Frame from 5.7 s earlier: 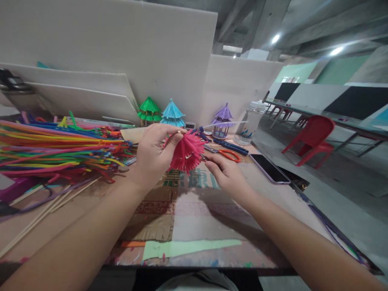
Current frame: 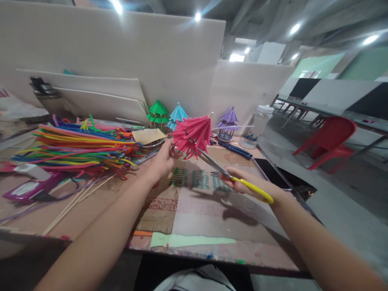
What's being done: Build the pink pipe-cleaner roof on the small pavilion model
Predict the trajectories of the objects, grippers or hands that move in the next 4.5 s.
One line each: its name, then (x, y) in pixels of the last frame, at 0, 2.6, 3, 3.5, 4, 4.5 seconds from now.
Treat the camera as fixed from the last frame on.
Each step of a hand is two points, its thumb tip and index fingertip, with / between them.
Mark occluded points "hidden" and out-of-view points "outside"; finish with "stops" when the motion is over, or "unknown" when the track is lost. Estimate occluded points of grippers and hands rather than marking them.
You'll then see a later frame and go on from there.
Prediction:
pink-roofed pavilion model: (192, 137) hidden (199, 142) stops

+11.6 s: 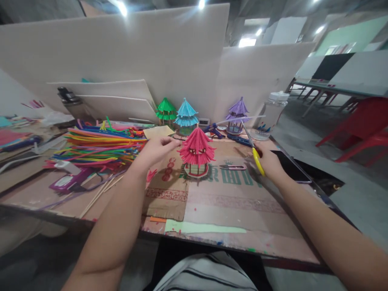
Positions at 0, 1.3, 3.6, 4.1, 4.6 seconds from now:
pink-roofed pavilion model: (196, 152) (199, 152) (203, 154) (204, 151) (205, 147)
scissors with yellow and orange handles: (254, 150) (239, 156) (250, 156) (260, 154) (260, 154)
left hand: (179, 142)/(177, 148) (190, 145)/(184, 153) (198, 167)/(196, 164) unknown
right hand: (249, 153)/(250, 144) (243, 161)/(240, 150) (251, 154)/(251, 150) (221, 139)/(220, 139) (219, 144)/(218, 141)

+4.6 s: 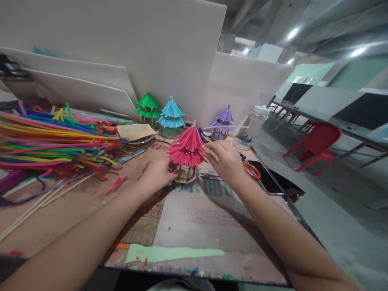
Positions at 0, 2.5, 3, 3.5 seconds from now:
right hand: (203, 152)/(203, 148) (203, 157)/(201, 156) (201, 158)/(201, 153) (199, 160)/(198, 157)

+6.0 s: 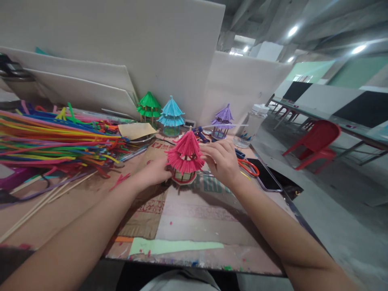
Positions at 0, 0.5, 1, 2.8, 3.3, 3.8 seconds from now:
right hand: (202, 153)/(200, 151) (203, 152)/(201, 148) (197, 158)/(196, 155) (222, 174)/(220, 172) stops

